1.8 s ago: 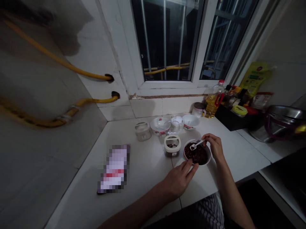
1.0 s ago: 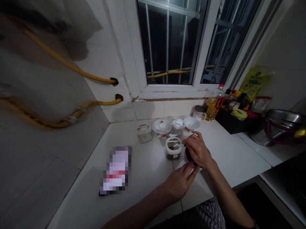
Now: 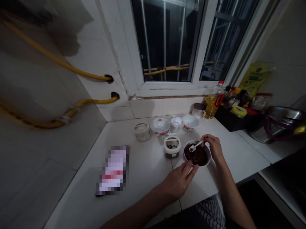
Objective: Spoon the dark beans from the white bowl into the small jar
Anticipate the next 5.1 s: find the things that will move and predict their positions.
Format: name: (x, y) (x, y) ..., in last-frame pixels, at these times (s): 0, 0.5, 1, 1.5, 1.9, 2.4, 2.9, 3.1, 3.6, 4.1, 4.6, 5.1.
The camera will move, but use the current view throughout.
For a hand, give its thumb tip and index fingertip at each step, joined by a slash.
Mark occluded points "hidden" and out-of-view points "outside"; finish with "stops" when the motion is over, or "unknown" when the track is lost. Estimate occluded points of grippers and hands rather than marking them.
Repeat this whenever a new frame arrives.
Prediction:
small white plastic spoon: (196, 146) (189, 138) (193, 141) (195, 147) (196, 145) (184, 139) (196, 141) (193, 147) (195, 146) (191, 139) (192, 142) (196, 149)
right hand: (204, 140)/(201, 141) (200, 133)/(197, 134) (206, 135)/(200, 138) (202, 140)/(198, 143) (206, 140)/(202, 140) (195, 134)/(190, 136) (206, 135)/(201, 138) (200, 140)/(196, 143) (203, 140)/(200, 141) (202, 134)/(199, 135) (204, 136)/(198, 139) (203, 141)/(199, 144)

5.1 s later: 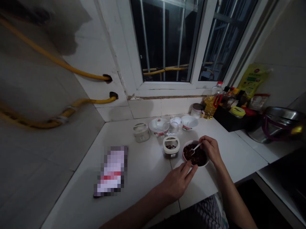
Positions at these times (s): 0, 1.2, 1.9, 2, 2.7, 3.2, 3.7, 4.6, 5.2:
small white plastic spoon: (195, 149) (193, 149) (187, 137) (180, 140) (194, 150) (197, 149) (197, 147) (195, 143) (193, 148)
right hand: (202, 141)/(199, 144) (201, 142)/(197, 145) (199, 134)/(194, 135) (189, 137)/(184, 139) (201, 145)/(196, 148) (207, 144)/(202, 145) (208, 143)/(203, 143) (206, 137)/(201, 139) (199, 142)/(195, 145)

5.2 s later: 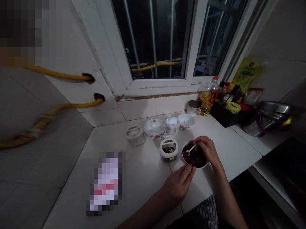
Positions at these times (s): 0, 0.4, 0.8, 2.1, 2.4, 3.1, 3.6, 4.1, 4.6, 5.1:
small white plastic spoon: (191, 149) (194, 147) (193, 146) (188, 140) (177, 145) (191, 149) (193, 146) (178, 140) (191, 144) (190, 148)
right hand: (198, 143)/(194, 146) (203, 140)/(200, 142) (202, 140)/(199, 141) (199, 134)/(196, 135) (188, 144)/(181, 146) (198, 141)/(194, 145) (201, 139)/(198, 140) (189, 136)/(184, 138) (198, 139)/(194, 142) (196, 140)/(193, 143)

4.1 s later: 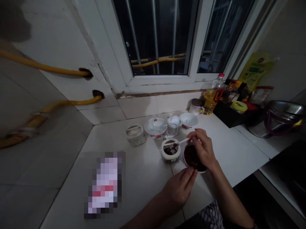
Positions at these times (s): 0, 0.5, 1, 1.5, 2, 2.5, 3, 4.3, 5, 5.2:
small white plastic spoon: (181, 142) (195, 146) (193, 149) (194, 144) (180, 146) (194, 145) (192, 149) (195, 146) (193, 150) (192, 152)
left hand: (189, 183)/(196, 172) (189, 183)/(196, 172) (189, 182)/(196, 172) (189, 183)/(197, 172) (189, 182)/(196, 171) (183, 175)/(191, 164) (181, 174)/(191, 164) (185, 177)/(191, 162) (185, 175)/(192, 162) (186, 174)/(192, 163)
right hand: (193, 137)/(187, 139) (202, 140)/(197, 143) (200, 141)/(196, 144) (203, 136)/(201, 136) (189, 144)/(184, 146) (201, 138)/(198, 140) (198, 141)/(195, 144) (204, 137)/(201, 139) (200, 142)/(197, 145) (198, 143)/(195, 145)

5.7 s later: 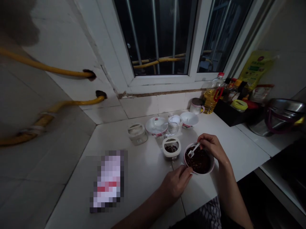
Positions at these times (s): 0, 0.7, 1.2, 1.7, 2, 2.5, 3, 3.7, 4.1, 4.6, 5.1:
small white plastic spoon: (194, 150) (192, 151) (191, 152) (194, 149) (192, 151) (194, 149) (186, 139) (192, 151) (195, 148) (194, 143) (182, 143)
left hand: (191, 176)/(193, 171) (188, 174)/(193, 168) (188, 172)/(193, 167) stops
right hand: (200, 141)/(197, 143) (199, 142)/(197, 143) (198, 144)/(195, 146) (201, 141)/(199, 141) (199, 143)/(196, 144) (202, 141)/(199, 142) (198, 133)/(196, 134) (197, 143)/(194, 147) (202, 138)/(199, 140) (202, 135)/(201, 137) (195, 139)/(191, 142)

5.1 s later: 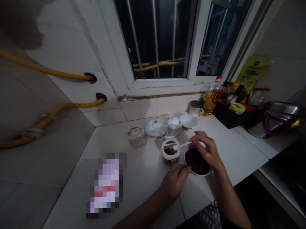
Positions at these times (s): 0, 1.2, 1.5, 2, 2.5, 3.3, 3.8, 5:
small white plastic spoon: (182, 145) (194, 149) (195, 148) (185, 140) (196, 147) stops
left hand: (188, 173)/(192, 169) (188, 173)/(192, 169) (188, 173)/(192, 169) (188, 174)/(192, 169) (189, 174)/(192, 168) (188, 173)/(192, 169) (188, 173)/(193, 168) (184, 178)/(194, 170)
right hand: (194, 141)/(190, 144) (202, 140)/(200, 141) (202, 139)/(200, 141) (196, 134)/(193, 136) (203, 140)/(199, 143) stops

